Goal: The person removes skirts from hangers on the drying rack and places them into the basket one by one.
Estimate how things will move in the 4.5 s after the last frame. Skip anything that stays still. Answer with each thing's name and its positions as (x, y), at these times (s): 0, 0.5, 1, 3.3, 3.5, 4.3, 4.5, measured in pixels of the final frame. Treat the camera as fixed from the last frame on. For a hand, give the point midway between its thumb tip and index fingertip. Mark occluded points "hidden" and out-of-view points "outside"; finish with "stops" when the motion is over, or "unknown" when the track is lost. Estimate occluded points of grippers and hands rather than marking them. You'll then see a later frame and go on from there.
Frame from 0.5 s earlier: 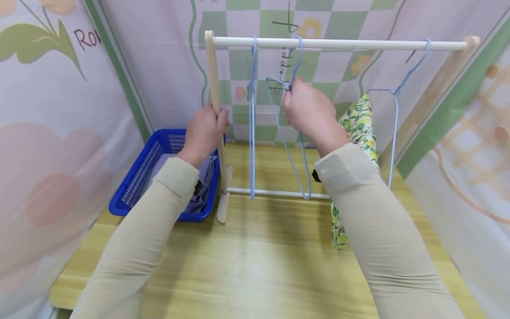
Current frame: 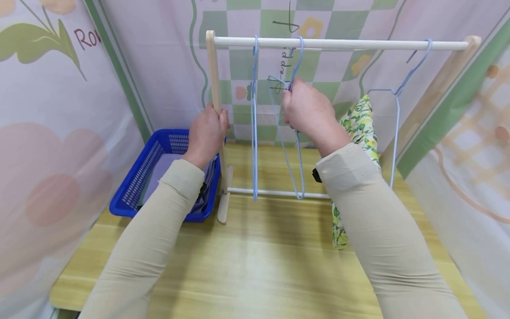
blue hanger with lemon-print skirt: (363, 133) (363, 133) (363, 133) (369, 170) (365, 169) (347, 165) (343, 165)
empty light blue hanger: (288, 136) (288, 137) (300, 141) stops
right hand: (298, 94) (300, 83) (323, 70) (418, 117) unknown

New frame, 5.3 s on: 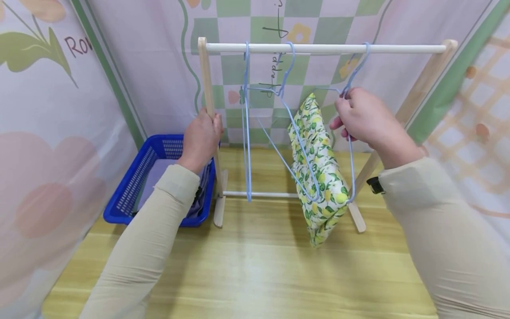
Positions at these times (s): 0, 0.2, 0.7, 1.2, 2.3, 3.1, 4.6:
blue hanger with lemon-print skirt: (320, 167) (320, 167) (308, 166) (299, 165) (286, 166) (281, 166) (277, 166)
right hand: (347, 100) (344, 101) (334, 100) (323, 103) (304, 102) (292, 104) (286, 103)

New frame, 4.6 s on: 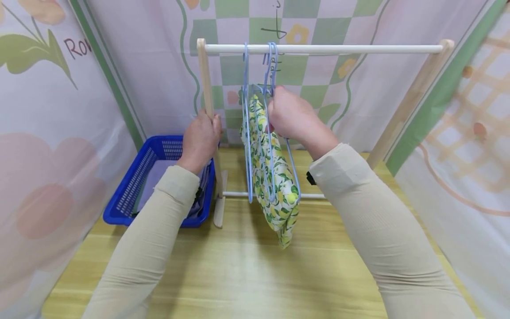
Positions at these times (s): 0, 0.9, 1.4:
blue hanger with lemon-print skirt: (273, 165) (289, 167) (287, 167)
right hand: (283, 102) (297, 100) (297, 99)

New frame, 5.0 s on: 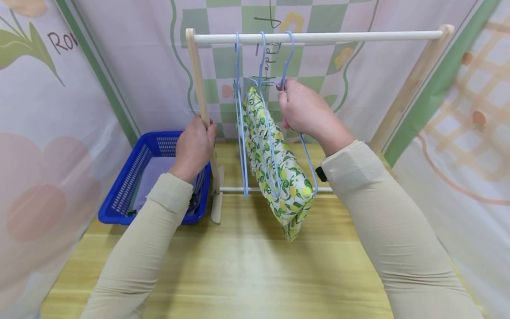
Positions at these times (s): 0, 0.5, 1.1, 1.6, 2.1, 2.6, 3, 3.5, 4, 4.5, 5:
blue hanger with lemon-print skirt: (279, 157) (278, 157) (278, 157) (277, 157) (274, 157) (269, 158) (267, 158) stops
right hand: (289, 89) (289, 89) (289, 89) (288, 90) (285, 91) (281, 92) (278, 92) (275, 93) stops

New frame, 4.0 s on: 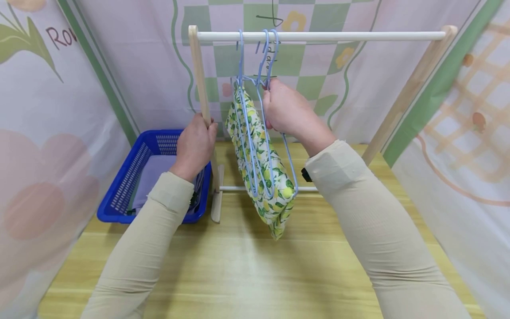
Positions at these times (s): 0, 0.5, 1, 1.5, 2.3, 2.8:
right hand: (275, 92) (275, 92) (275, 93) (275, 85) (280, 79) (281, 79)

